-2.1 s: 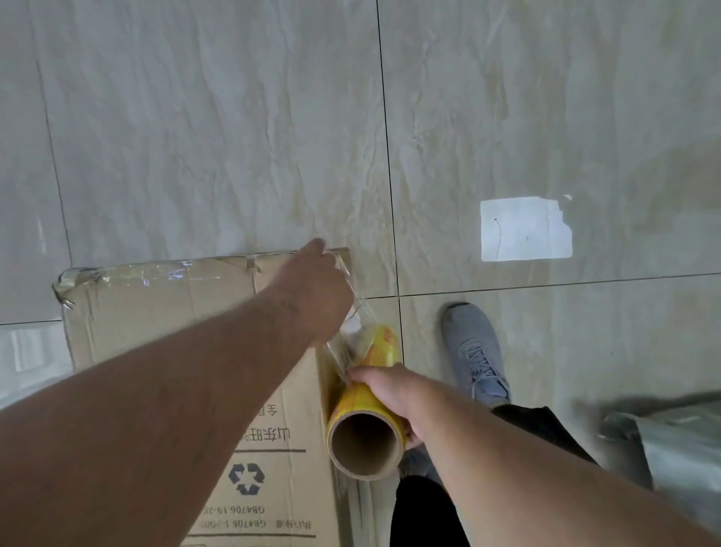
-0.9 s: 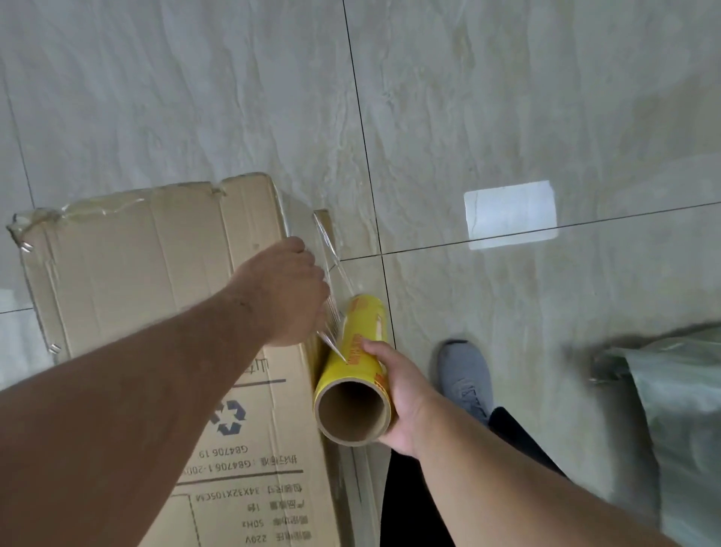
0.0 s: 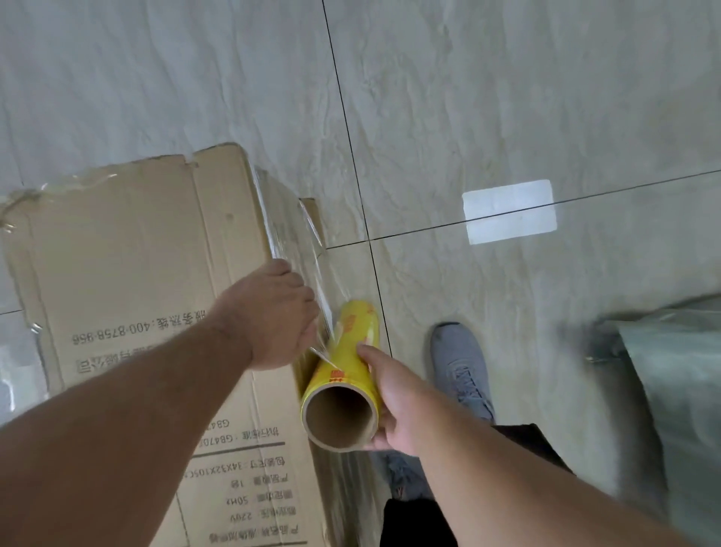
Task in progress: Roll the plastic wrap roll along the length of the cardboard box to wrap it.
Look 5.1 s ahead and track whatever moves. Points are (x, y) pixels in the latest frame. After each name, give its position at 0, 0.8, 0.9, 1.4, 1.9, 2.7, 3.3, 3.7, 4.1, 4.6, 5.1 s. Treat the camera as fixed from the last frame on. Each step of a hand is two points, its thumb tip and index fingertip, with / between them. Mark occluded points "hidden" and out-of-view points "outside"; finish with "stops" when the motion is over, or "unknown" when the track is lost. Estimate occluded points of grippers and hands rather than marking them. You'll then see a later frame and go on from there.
yellow plastic wrap roll: (347, 372) (383, 402) (367, 423) (353, 409) (401, 425) (364, 454) (410, 471) (370, 505) (373, 497) (432, 509) (379, 535)
left hand: (314, 318)/(291, 322) (330, 325)/(312, 324) (332, 331)/(304, 333) (329, 358)/(304, 360) (348, 364)/(322, 363) (346, 398)/(330, 380) (364, 420)/(334, 417) (334, 437)/(314, 449) (341, 437)/(325, 433) (366, 451)/(363, 423) (340, 469)/(333, 468)
right hand: (353, 344)/(352, 377) (349, 382)/(373, 385) (335, 392)/(358, 412) (351, 388)/(354, 408) (379, 402)/(392, 409) (366, 437)/(356, 456) (391, 456)/(409, 439) (336, 465)/(372, 469) (370, 479)/(365, 486) (402, 505)/(431, 475) (346, 494)/(383, 492)

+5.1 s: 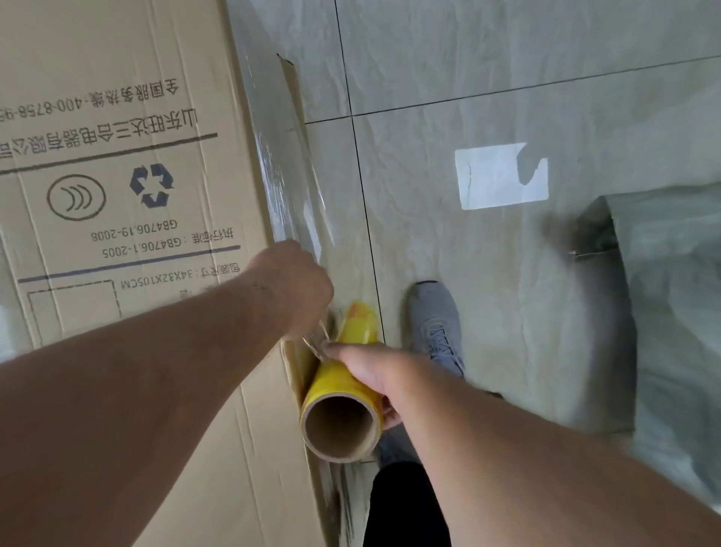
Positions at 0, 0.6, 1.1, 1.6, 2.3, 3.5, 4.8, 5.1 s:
yellow plastic wrap roll: (346, 383) (370, 383) (373, 432) (354, 421) (377, 475) (420, 476) (415, 535) outside
left hand: (306, 302)/(299, 305) (328, 345)/(332, 329) (327, 373)/(324, 367) (336, 386)/(337, 363) (338, 428)/(334, 412) (332, 468)/(358, 443) (359, 498)/(370, 479) (352, 521)/(353, 501)
right hand: (312, 332)/(354, 356) (366, 354)/(361, 380) (332, 406)/(363, 414) (361, 398)/(342, 413) (337, 452)/(374, 436) (379, 487)/(423, 442) outside/(413, 486) (348, 543)/(370, 524)

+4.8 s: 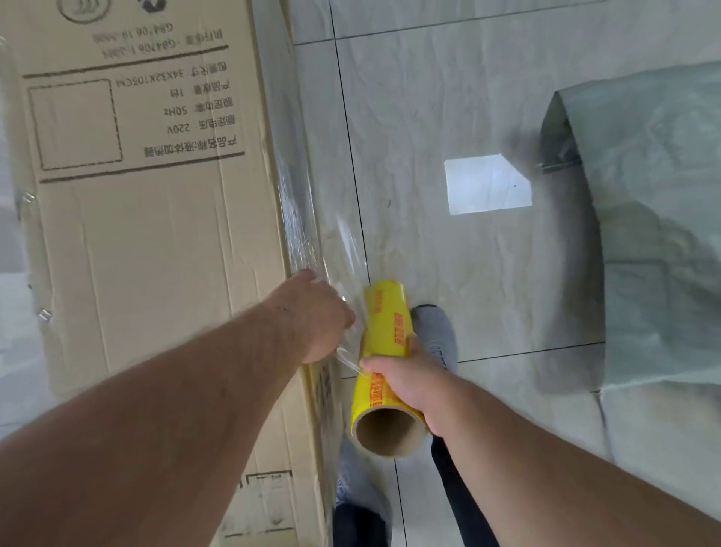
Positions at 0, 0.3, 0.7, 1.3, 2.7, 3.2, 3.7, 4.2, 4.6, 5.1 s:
yellow plastic wrap roll: (386, 363) (348, 390) (350, 388) (378, 387) (362, 419) (369, 430) (359, 462) (368, 463) (371, 494) (378, 516)
left hand: (331, 325)/(343, 320) (324, 351)/(326, 344) (341, 352)/(333, 357) (342, 371)/(352, 366) (344, 395)/(354, 386) (353, 409)/(341, 390) (327, 423)/(329, 405) (336, 426)/(338, 411) (341, 449)/(334, 430) (352, 464)/(340, 442)
right hand: (348, 353)/(386, 339) (319, 361)/(343, 369) (352, 367)/(336, 383) (357, 365)/(370, 373) (383, 396)/(354, 405) (355, 419)/(360, 422) (344, 424)/(354, 451) (370, 442)/(359, 457) (345, 467)/(368, 464) (369, 495)/(374, 491)

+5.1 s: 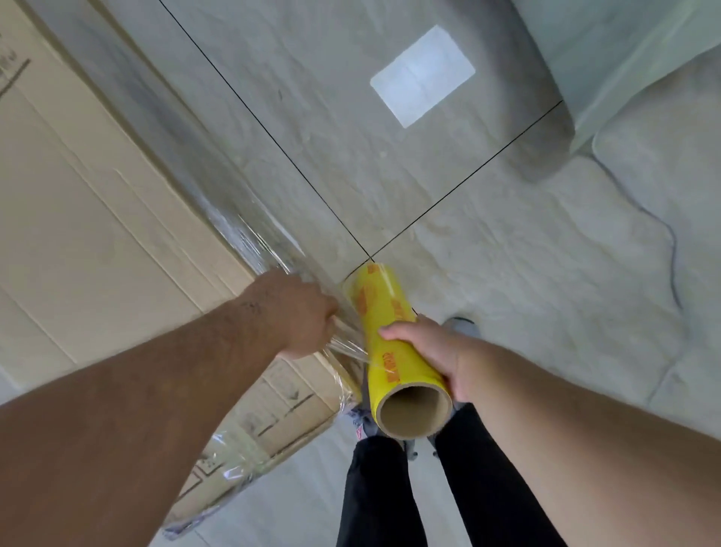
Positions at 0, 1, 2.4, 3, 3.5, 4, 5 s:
yellow plastic wrap roll: (397, 350) (410, 429) (326, 466) (319, 454) (294, 472) (287, 504) (242, 531)
left hand: (338, 312)/(327, 308) (378, 366)/(357, 361) (359, 409)/(361, 387) (327, 428)/(318, 433) (306, 449)/(297, 429) (319, 477)/(307, 443) (282, 507)/(279, 469)
right hand: (370, 329)/(390, 337) (382, 399)/(401, 386) (328, 426)/(329, 425) (333, 443)/(313, 436) (315, 457)/(318, 444) (291, 489)/(303, 480) (255, 525)/(276, 478)

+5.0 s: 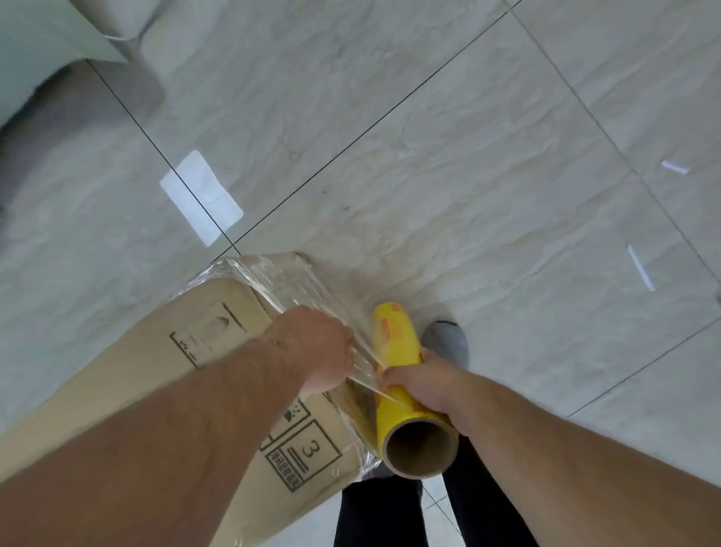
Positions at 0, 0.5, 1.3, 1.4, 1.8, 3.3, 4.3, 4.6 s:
yellow plastic wrap roll: (408, 387) (396, 388) (417, 423) (416, 422) (429, 452) (347, 479) (332, 496) (334, 496)
left hand: (357, 342)/(343, 343) (362, 372)/(361, 355) (373, 387)/(367, 369) (376, 385)/(367, 370) (377, 391)/(356, 386) (380, 387)/(352, 388) (377, 452)/(365, 444) (381, 448)/(373, 445)
right hand: (364, 370)/(392, 349) (387, 367)/(387, 387) (420, 396)/(419, 414) (417, 393)/(409, 410) (404, 429)/(419, 414) (366, 439)/(382, 446) (346, 477)/(360, 481) (343, 493)/(319, 488)

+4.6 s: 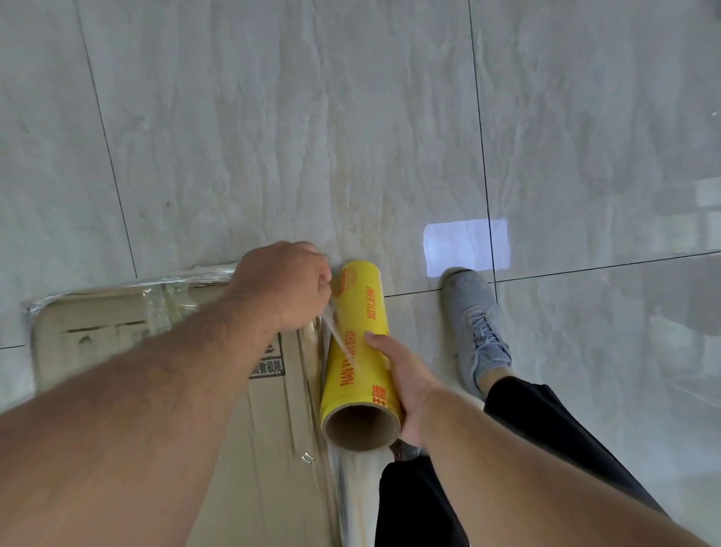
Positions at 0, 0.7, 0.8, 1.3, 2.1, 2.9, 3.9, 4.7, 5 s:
yellow plastic wrap roll: (359, 354) (363, 393) (363, 390) (361, 388) (365, 416) (364, 462) (377, 497) (385, 527) (370, 504)
left hand: (323, 276)/(325, 285) (318, 275)/(324, 281) (316, 272)/(320, 284) (317, 266)/(318, 280) (317, 330)/(310, 325) (322, 382)/(321, 378) (343, 438)/(351, 445) (345, 450)/(349, 446) (334, 463)/(329, 481)
right hand: (350, 340)/(353, 367) (345, 359)/(368, 373) (352, 360)/(366, 376) (356, 374)/(355, 389) (335, 398)/(382, 374) (342, 428)/(363, 424) (355, 481)/(375, 445) (358, 507)/(380, 490) (379, 479)/(375, 491)

